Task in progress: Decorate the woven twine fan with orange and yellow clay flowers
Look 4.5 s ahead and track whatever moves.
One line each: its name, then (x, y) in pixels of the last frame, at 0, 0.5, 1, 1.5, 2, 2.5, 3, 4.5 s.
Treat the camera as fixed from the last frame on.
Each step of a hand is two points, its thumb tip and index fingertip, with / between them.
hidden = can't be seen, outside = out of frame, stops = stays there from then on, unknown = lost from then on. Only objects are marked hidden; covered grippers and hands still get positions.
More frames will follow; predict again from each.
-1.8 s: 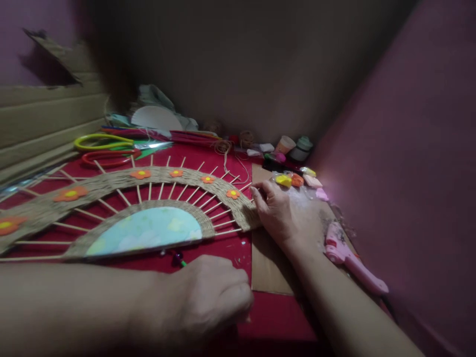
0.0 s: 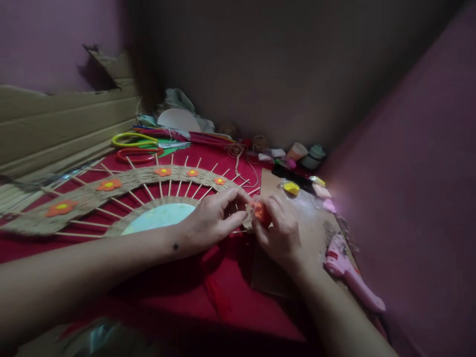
orange clay in plastic bag: (260, 210) (248, 243) (250, 238) (248, 238) (249, 238) (250, 238) (251, 239) hidden
small orange clay ball: hidden hidden hidden hidden hidden hidden (237, 211) (240, 229)
left hand: (247, 213)/(251, 210) (228, 234)/(234, 233) unknown
right hand: (257, 215)/(253, 207) (247, 253)/(241, 245) (249, 252)/(246, 246) (238, 252)/(234, 241) (240, 256)/(228, 220) (240, 252)/(240, 256) (240, 250)/(234, 250) (245, 235)/(238, 237)

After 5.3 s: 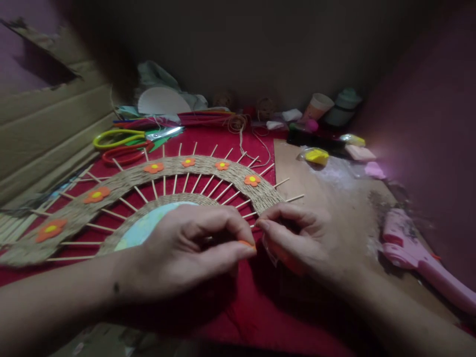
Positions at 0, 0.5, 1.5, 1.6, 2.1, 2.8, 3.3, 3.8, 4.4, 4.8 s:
orange clay in plastic bag: (289, 262) (287, 260) (286, 258) (286, 260) (288, 262) (290, 262) (292, 264) (289, 261) (299, 270) (300, 268)
small orange clay ball: (246, 244) (231, 201) hidden hidden (184, 177) hidden hidden hidden hidden hidden
left hand: (247, 244)/(249, 249) (240, 208)/(242, 210) (226, 179)/(229, 203) (225, 181)/(224, 197) (208, 188)/(201, 188) (183, 207)/(187, 207) (186, 218)/(179, 216) (183, 215)/(187, 212) (259, 240)/(267, 227) (259, 231)/(264, 229)
right hand: (257, 226)/(256, 237) (257, 224)/(242, 228) (258, 224)/(248, 231) (258, 224)/(249, 233) (258, 224)/(250, 232) (258, 223)/(251, 229) (257, 226)/(255, 237) (257, 226)/(252, 233) (263, 226)/(257, 238) (271, 213)/(264, 243)

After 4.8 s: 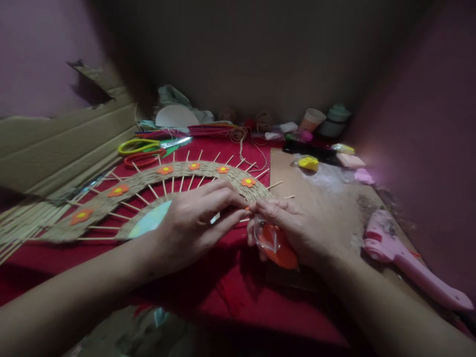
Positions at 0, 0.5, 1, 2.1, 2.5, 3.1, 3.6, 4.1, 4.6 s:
orange clay in plastic bag: (276, 245) (271, 241) (271, 245) (269, 242) (270, 240) (266, 242) (265, 250) (268, 238) (267, 239)
left hand: (245, 215)/(250, 215) (253, 234)/(256, 240) (256, 232)/(253, 239) (242, 207)/(242, 211) (238, 203)/(242, 194) (252, 231)/(254, 236) (256, 234)/(256, 242) (243, 211)/(247, 209) (240, 191)/(232, 211)
right hand: (255, 201)/(249, 226) (258, 196)/(242, 206) (256, 200)/(245, 216) (254, 197)/(245, 215) (257, 195)/(241, 205) (255, 200)/(244, 215) (253, 201)/(238, 209) (255, 197)/(243, 208) (256, 198)/(249, 214)

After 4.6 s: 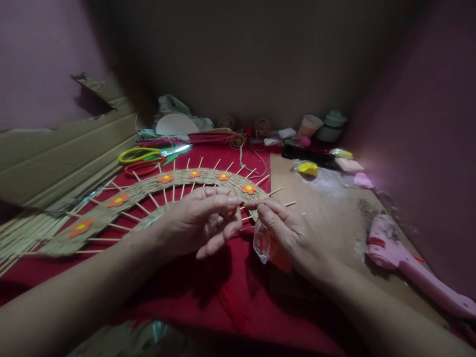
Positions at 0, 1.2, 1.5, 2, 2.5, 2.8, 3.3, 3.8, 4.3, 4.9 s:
orange clay in plastic bag: (271, 248) (273, 247) (275, 246) (275, 246) (275, 245) (275, 245) (275, 254) (276, 256) (278, 260) (275, 251)
small orange clay ball: hidden (206, 186) hidden hidden hidden hidden (170, 230) stops
left hand: (243, 199)/(236, 221) (219, 183)/(221, 188) (196, 183)/(195, 183) (174, 224)/(175, 219) (178, 227)/(181, 222) (167, 218)/(172, 217) (257, 250)/(266, 244) (256, 248)/(252, 255) (258, 252)/(258, 260) (251, 215)/(253, 219)
right hand: (258, 206)/(252, 223) (260, 204)/(254, 222) (262, 201)/(253, 217) (263, 201)/(249, 209) (263, 200)/(250, 208) (262, 202)/(248, 208) (261, 206)/(251, 221) (259, 209)/(254, 224) (257, 212)/(249, 221) (257, 208)/(248, 218)

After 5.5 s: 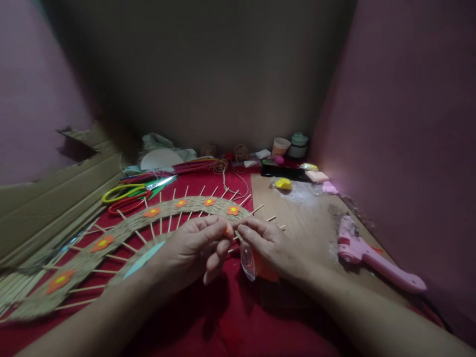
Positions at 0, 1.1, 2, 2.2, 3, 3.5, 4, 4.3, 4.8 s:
orange clay in plastic bag: (260, 264) (259, 263) (259, 263) (258, 263) (262, 268) (263, 274) (261, 267) stops
small orange clay ball: (228, 230) (166, 217) hidden hidden (189, 252) stops
small orange clay ball: hidden hidden hidden hidden hidden hidden (237, 239) (238, 249) (234, 243)
left hand: (230, 223)/(231, 238) (175, 217)/(179, 217) (188, 261)/(193, 249) (189, 261)/(193, 248) (245, 266)/(250, 266) (250, 261)/(246, 272) (234, 236)/(233, 245) (241, 247)/(239, 255) (237, 235)/(238, 241)
right hand: (238, 228)/(232, 238) (240, 224)/(235, 236) (240, 225)/(235, 236) (240, 225)/(237, 237) (241, 227)/(244, 244) (241, 230)/(241, 248) (237, 229)/(233, 240) stops

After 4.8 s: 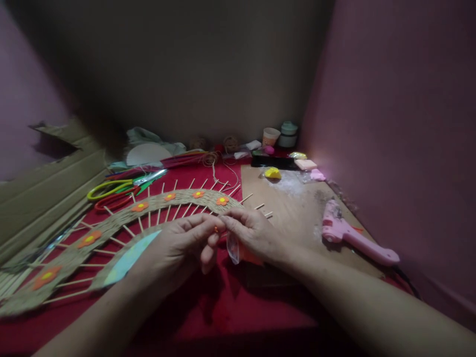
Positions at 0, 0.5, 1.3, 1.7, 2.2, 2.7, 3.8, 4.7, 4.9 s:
left hand: (219, 221)/(222, 227) (219, 224)/(224, 230) (216, 223)/(221, 235) (230, 243)/(233, 245) (233, 246)/(233, 253) (216, 228)/(217, 227) (191, 224)/(191, 230) (157, 256)/(164, 247) (160, 257)/(168, 248)
right hand: (221, 218)/(219, 231) (222, 216)/(218, 229) (223, 213)/(218, 226) (225, 212)/(223, 228) (225, 214)/(222, 227) (226, 212)/(220, 225) (226, 210)/(221, 222) stops

